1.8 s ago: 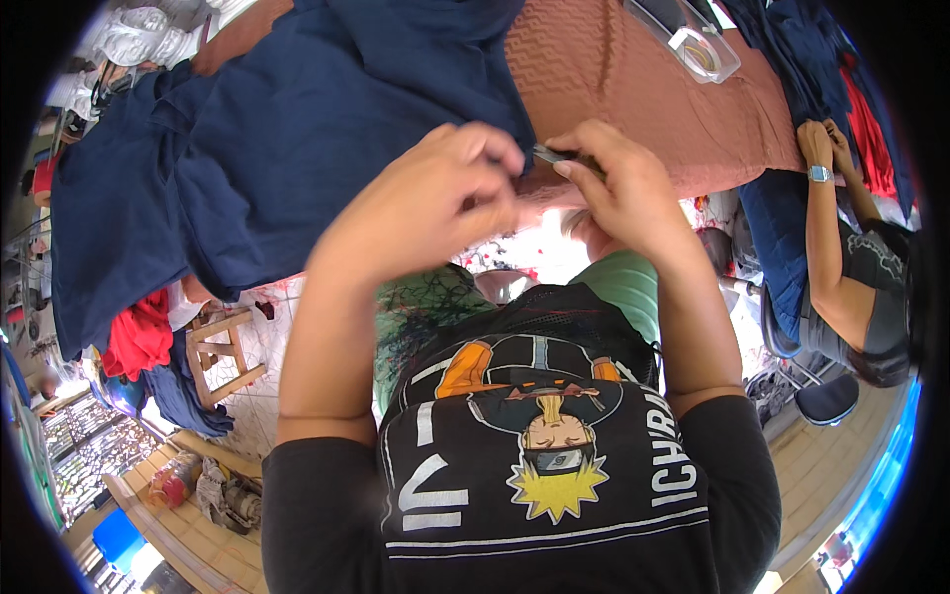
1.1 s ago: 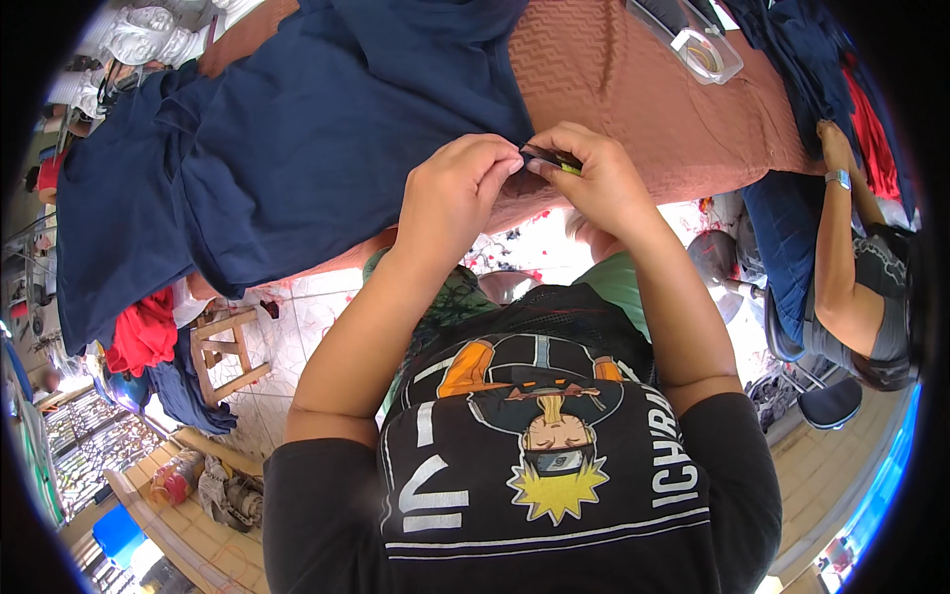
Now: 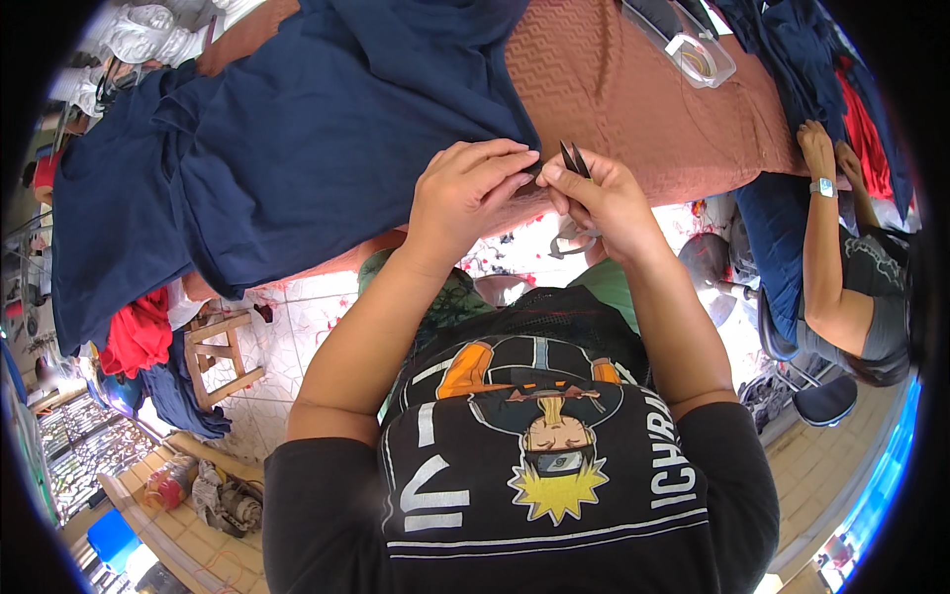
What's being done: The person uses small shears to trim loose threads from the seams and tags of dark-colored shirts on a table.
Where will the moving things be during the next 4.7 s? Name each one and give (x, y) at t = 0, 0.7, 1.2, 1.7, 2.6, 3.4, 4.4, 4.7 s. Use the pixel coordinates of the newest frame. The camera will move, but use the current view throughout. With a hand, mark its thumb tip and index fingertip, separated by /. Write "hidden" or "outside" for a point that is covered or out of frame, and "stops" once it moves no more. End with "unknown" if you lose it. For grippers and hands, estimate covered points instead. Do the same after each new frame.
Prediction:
small thread snips with yellow-green handle: (577, 171) (593, 163) (559, 179) (575, 170) (599, 137) (560, 180) (503, 210) (502, 207)
navy shirt with logo tag: (353, 131) (350, 138) (349, 139) (346, 144) (314, 146) (348, 153) stops
left hand: (520, 182)/(530, 156) (514, 163)/(513, 157) (514, 158)/(513, 154) (501, 191)/(514, 180) (501, 196)/(489, 177) (486, 211)/(465, 200) (471, 235)/(469, 226) (474, 235)/(471, 226)
right hand: (546, 171)/(540, 183) (576, 172)/(580, 148) (554, 189)/(558, 174) (571, 175)/(576, 156) (571, 141)/(570, 138) (537, 189)/(536, 158) (506, 221)/(504, 202) (501, 219)/(501, 199)

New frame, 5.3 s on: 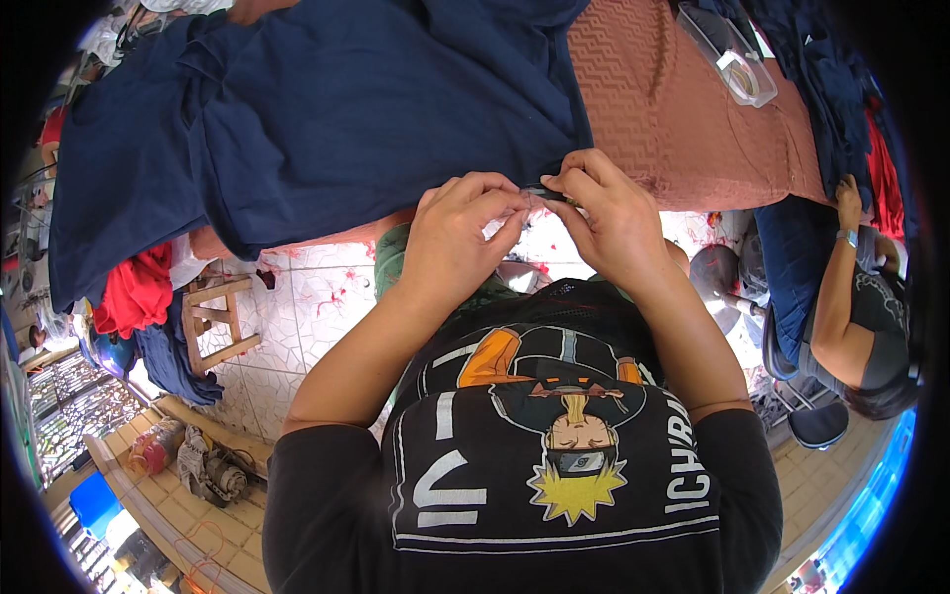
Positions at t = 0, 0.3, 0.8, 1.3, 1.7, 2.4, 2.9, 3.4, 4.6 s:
small thread snips with yellow-green handle: (555, 193) (560, 189) (579, 152) (594, 147) (763, 96) (614, 107) (657, 117) (649, 145) (624, 162)
navy shirt with logo tag: (393, 116) (394, 113) (388, 97) (400, 100) (400, 100) (381, 53) (391, 78) stops
left hand: (516, 217)/(515, 206) (512, 214)/(515, 206) (496, 122)/(509, 125) (480, 226)/(494, 213) (516, 121)/(561, 115) (542, 69)/(554, 52) (572, 140)/(575, 97) (571, 142)/(565, 89) (559, 131)/(560, 107)
right hand: (554, 205)/(556, 185) (555, 196)/(556, 176) (555, 154)/(559, 136) (589, 153)/(593, 132) (739, 102)/(740, 80) (577, 93)/(568, 113) (615, 94)/(599, 106) (592, 136)/(596, 105) (599, 144)/(594, 114)

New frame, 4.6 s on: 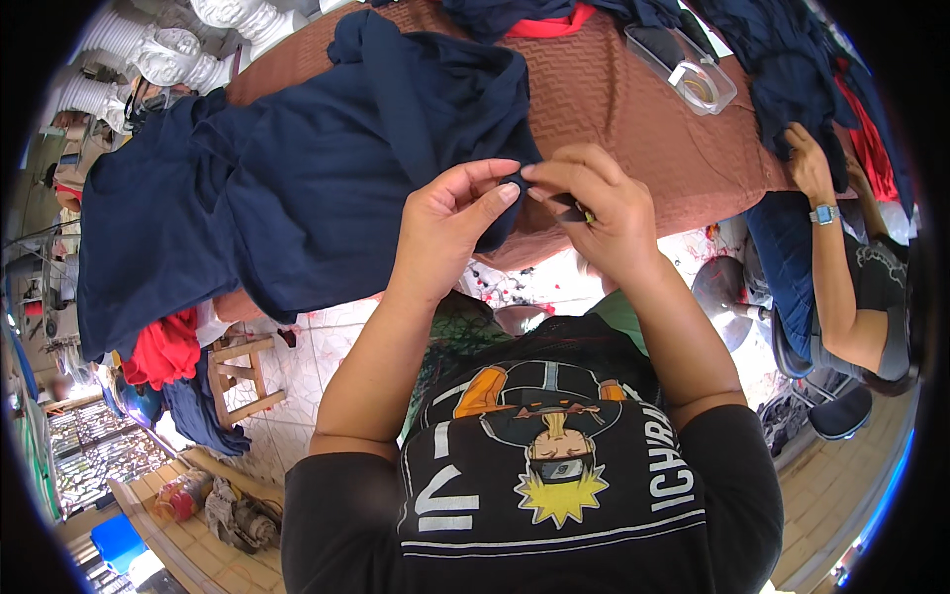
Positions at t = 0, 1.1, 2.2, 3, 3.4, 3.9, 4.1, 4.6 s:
small thread snips with yellow-green handle: (573, 206) (562, 192) outside (762, 182) (639, 157) (674, 199) (644, 181) (626, 203)
navy shirt with logo tag: (371, 166) (373, 166) (392, 116) (443, 136) (442, 139) (481, 135) (479, 146) (478, 150)
left hand: (512, 190)/(513, 166) (527, 204)/(522, 167) (469, 17)/outside (429, 270)/(439, 219) (507, 146)/(509, 124) (539, 203)/(543, 180) (585, 198)/(590, 177) (572, 173)/(568, 173)
right hand: (551, 193)/(538, 170) (552, 202)/(559, 176) outside (733, 189)/(730, 173) (633, 155)/(626, 134) (656, 205)/(659, 181) (630, 182)/(634, 158) (609, 202)/(610, 188)

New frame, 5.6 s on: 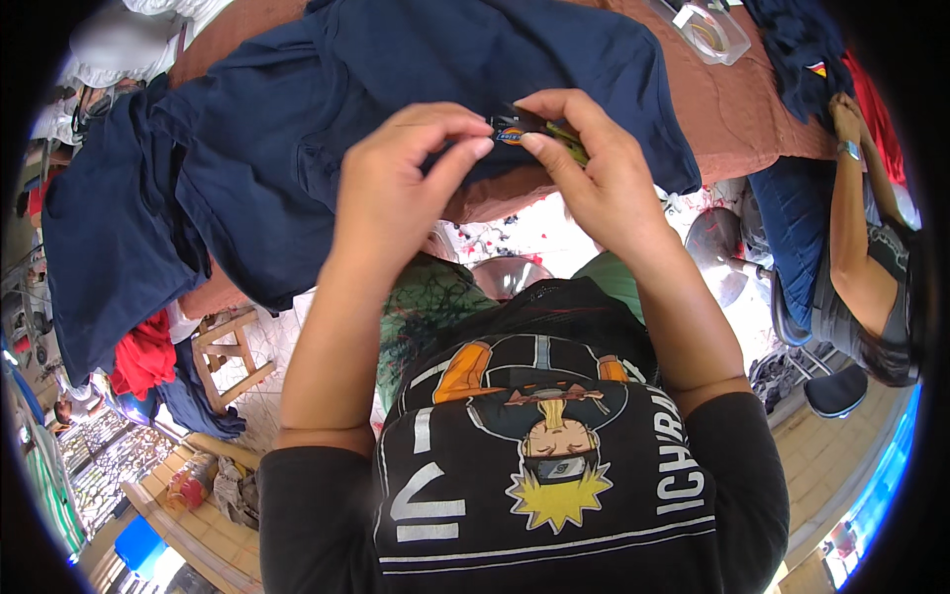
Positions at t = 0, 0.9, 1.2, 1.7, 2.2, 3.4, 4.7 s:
small thread snips with yellow-green handle: (552, 134) (531, 152) (586, 147) (697, 128) (753, 85) (599, 162) (542, 177)
navy shirt with logo tag: (393, 101) (387, 108) (391, 93) (400, 92) (420, 87) (410, 115) (408, 116)
left hand: (473, 143)/(475, 128) (487, 139)/(485, 137) (382, 241)/(421, 255) (432, 123)/(448, 102) (425, 142)/(396, 68) (514, 166)/(534, 143) (518, 183)/(527, 131)
right hand: (532, 140)/(534, 112) (527, 160)/(525, 138) (573, 155)/(578, 130) (667, 127)/(661, 112) (721, 51)/(712, 39) (580, 163)/(564, 137) (544, 178)/(529, 156)

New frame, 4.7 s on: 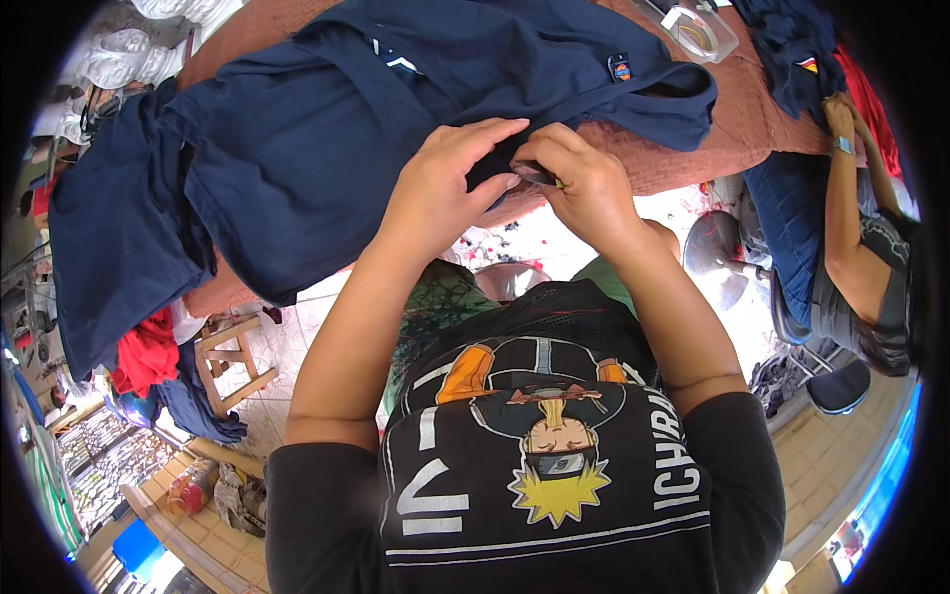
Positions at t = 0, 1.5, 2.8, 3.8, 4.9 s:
small thread snips with yellow-green handle: (537, 175) (551, 165) (575, 158) (556, 165) (584, 137)
left hand: (513, 181)/(521, 130) (509, 150)/(506, 146) (517, 155)/(516, 142) (511, 148)/(512, 145) (519, 160)/(521, 156)
right hand: (539, 176)/(524, 155) (547, 173)/(549, 154) (552, 165)/(558, 141) (550, 175)/(549, 153) (552, 145)/(553, 140)

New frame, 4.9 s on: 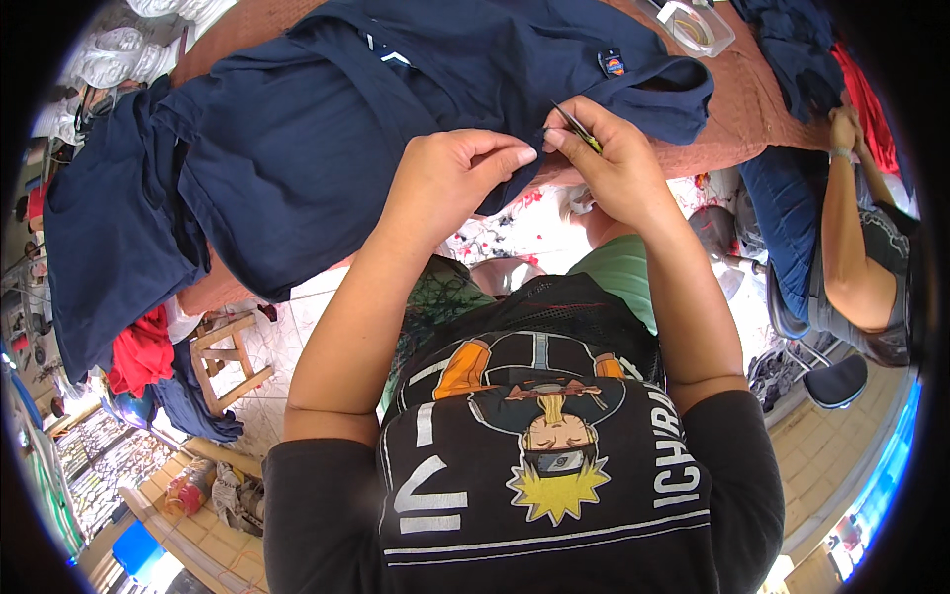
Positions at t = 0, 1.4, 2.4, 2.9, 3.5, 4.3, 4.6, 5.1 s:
small thread snips with yellow-green handle: (580, 129) (572, 166) (560, 154) (552, 146) (561, 148) (535, 164) (538, 163) (527, 163)
left hand: (514, 153)/(517, 149) (453, 174)/(450, 180) (462, 181)/(458, 197) (504, 182)/(502, 173) (487, 154)/(493, 137) (479, 158)/(477, 151) (475, 141)/(475, 142) (482, 139)/(480, 140)
right hand: (548, 138)/(549, 132) (558, 175)/(548, 142) (535, 158)/(542, 146) (533, 151)/(539, 140) (535, 157)/(540, 143) (522, 173)/(512, 161) (526, 170)/(514, 156) (513, 174)/(508, 155)

